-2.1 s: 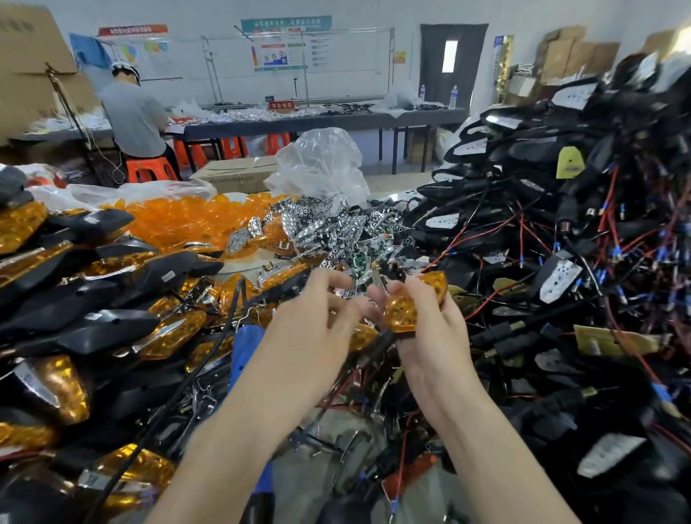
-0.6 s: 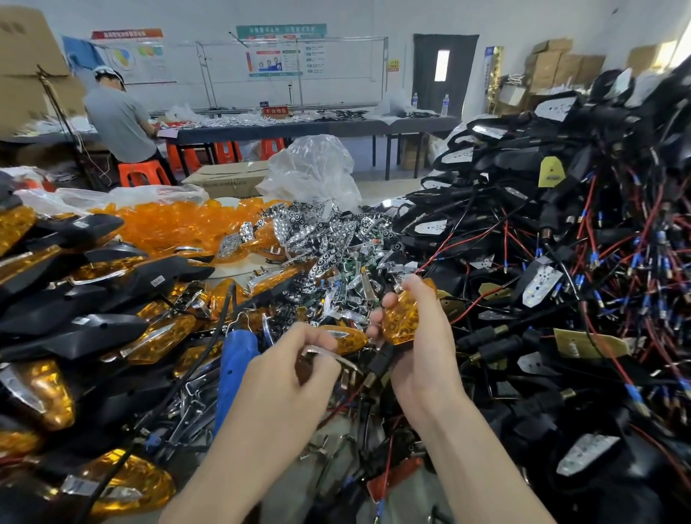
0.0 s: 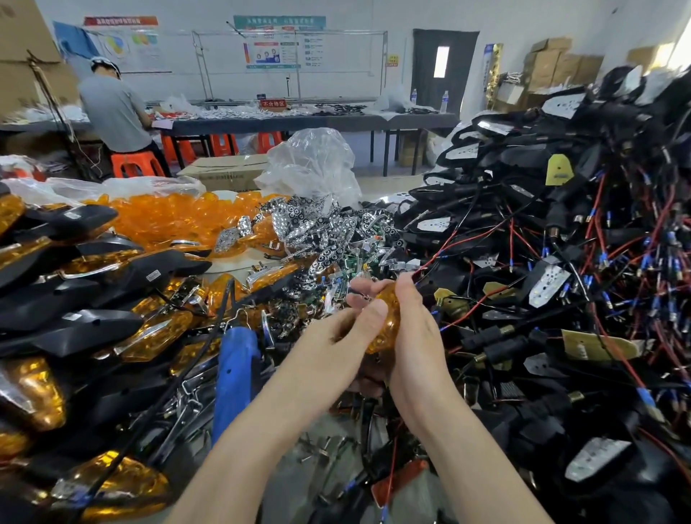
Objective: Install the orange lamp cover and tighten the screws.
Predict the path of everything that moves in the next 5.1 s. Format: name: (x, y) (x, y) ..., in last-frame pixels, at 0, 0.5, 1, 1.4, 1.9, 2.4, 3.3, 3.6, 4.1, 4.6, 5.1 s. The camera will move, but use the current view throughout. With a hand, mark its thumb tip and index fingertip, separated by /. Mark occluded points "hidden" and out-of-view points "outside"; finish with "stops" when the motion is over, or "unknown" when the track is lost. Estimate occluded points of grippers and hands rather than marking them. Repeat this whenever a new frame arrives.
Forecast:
turn signal lamp with orange cover and black housing: (384, 321) (390, 319) (385, 333) (372, 331) (374, 314) (381, 316) (362, 326) (355, 325) (375, 310) (361, 298) (358, 296)
chrome trim strip: hidden hidden (309, 287) (338, 316) hidden hidden hidden hidden hidden hidden hidden
left hand: (382, 298)/(404, 322) (376, 292)/(405, 281) (320, 273)/(332, 299) (369, 299)/(371, 297) (395, 310)/(379, 288) (394, 309)/(388, 294) (353, 284)/(365, 302) (337, 284)/(349, 294) (364, 299)/(359, 322) (346, 290)/(365, 340) (342, 290)/(368, 340)
right hand: (402, 272)/(358, 289) (404, 274)/(369, 295) (387, 273)/(368, 295) (381, 274)/(359, 288) (407, 281)/(344, 297) (397, 287)/(347, 292) (377, 274)/(340, 270) (361, 288)/(330, 296) (397, 279)/(348, 282) (364, 281)/(323, 283) (361, 282)/(325, 283)

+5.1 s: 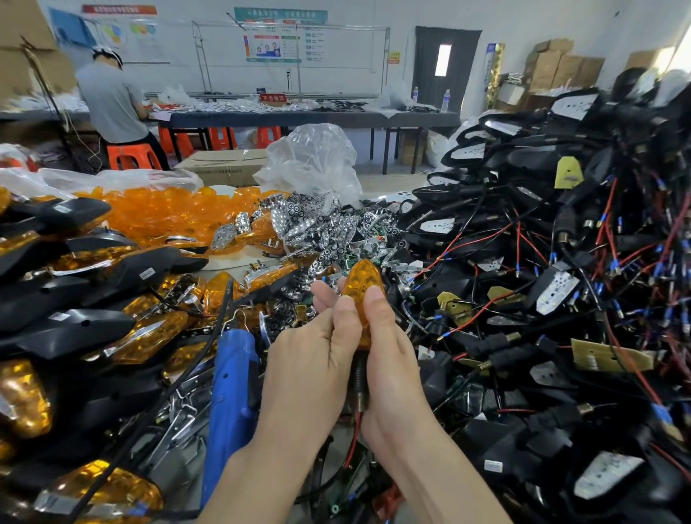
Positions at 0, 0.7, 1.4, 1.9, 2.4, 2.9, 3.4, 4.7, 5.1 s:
turn signal lamp with orange cover and black housing: (362, 301) (387, 315) (373, 336) (381, 334) (378, 332) (397, 323) (396, 326) (393, 341) (397, 345)
chrome trim strip: hidden hidden (355, 309) (355, 316) (353, 320) (372, 321) (378, 311) (378, 333) (380, 340)
left hand: (346, 296)/(372, 347) (325, 288)/(345, 279) (357, 310)/(376, 292) (349, 333)/(387, 299) (348, 316)/(354, 311) (368, 323)/(380, 310) (372, 318)/(385, 304) (377, 334)/(389, 324) (374, 342)/(387, 331)
right hand: (365, 287)/(327, 286) (382, 295)/(357, 303) (362, 295)/(352, 288) (362, 301)/(366, 286) (354, 309)/(362, 290) (415, 279)/(393, 279) (406, 285)/(387, 284) (395, 282)/(383, 299) (397, 284)/(387, 306)

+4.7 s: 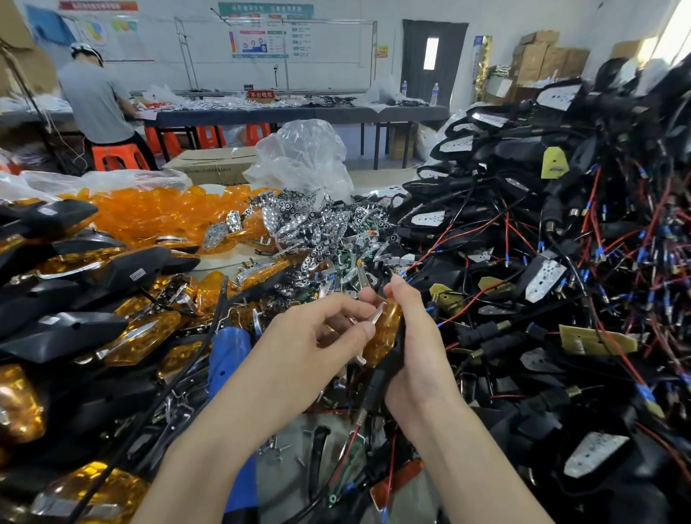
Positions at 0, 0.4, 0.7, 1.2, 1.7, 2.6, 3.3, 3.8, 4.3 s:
turn signal lamp with orange cover and black housing: (385, 333) (390, 337) (397, 334) (407, 337) (409, 339) (390, 302) (383, 302) (386, 321) (440, 342)
chrome trim strip: (370, 325) (373, 333) (379, 334) (391, 342) (394, 345) hidden hidden hidden hidden
left hand: (370, 327)/(381, 316) (367, 335)/(379, 324) (370, 327)/(367, 356) (390, 341)/(391, 392) (391, 335)/(395, 380) (384, 315)/(397, 300) (366, 306)/(377, 348) (268, 363)/(260, 342) (270, 424)/(283, 393)
right hand: (386, 275)/(375, 292) (388, 277)/(379, 299) (393, 276)/(388, 297) (403, 283)/(397, 313) (405, 284)/(404, 301) (369, 276)/(356, 279) (372, 273)/(341, 282) (381, 283)/(374, 289) (426, 300)/(414, 293)

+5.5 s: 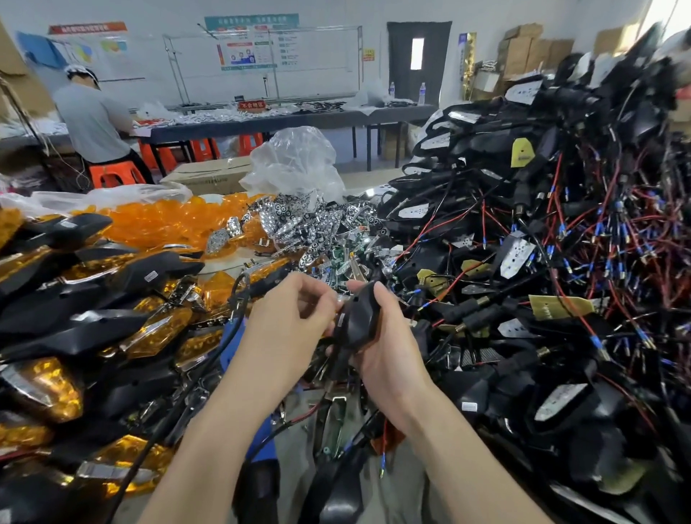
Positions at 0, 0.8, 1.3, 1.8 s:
left hand: (334, 290)/(333, 296) (341, 294)/(360, 284) (344, 301)/(357, 286) (332, 297)/(354, 270)

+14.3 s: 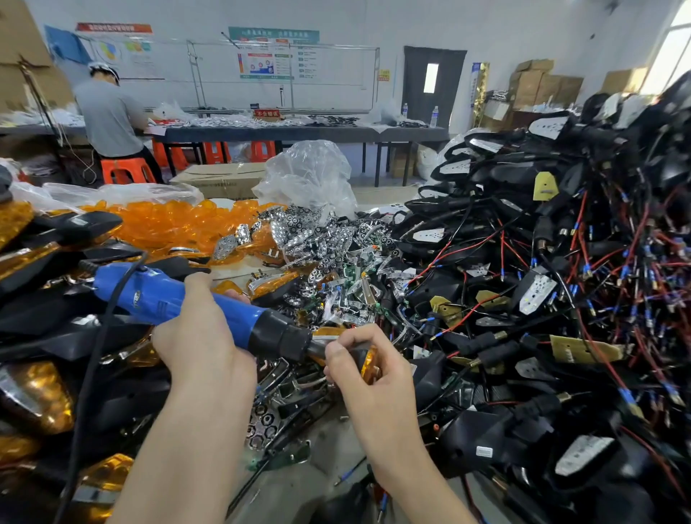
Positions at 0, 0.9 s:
turn signal lamp with orange cover and black housing: (362, 362) (500, 331)
blue electric screwdriver: (211, 314) (73, 255)
left hand: (209, 276)/(194, 291) (76, 193)/(75, 210)
right hand: (326, 352)/(328, 357) (464, 264)/(465, 298)

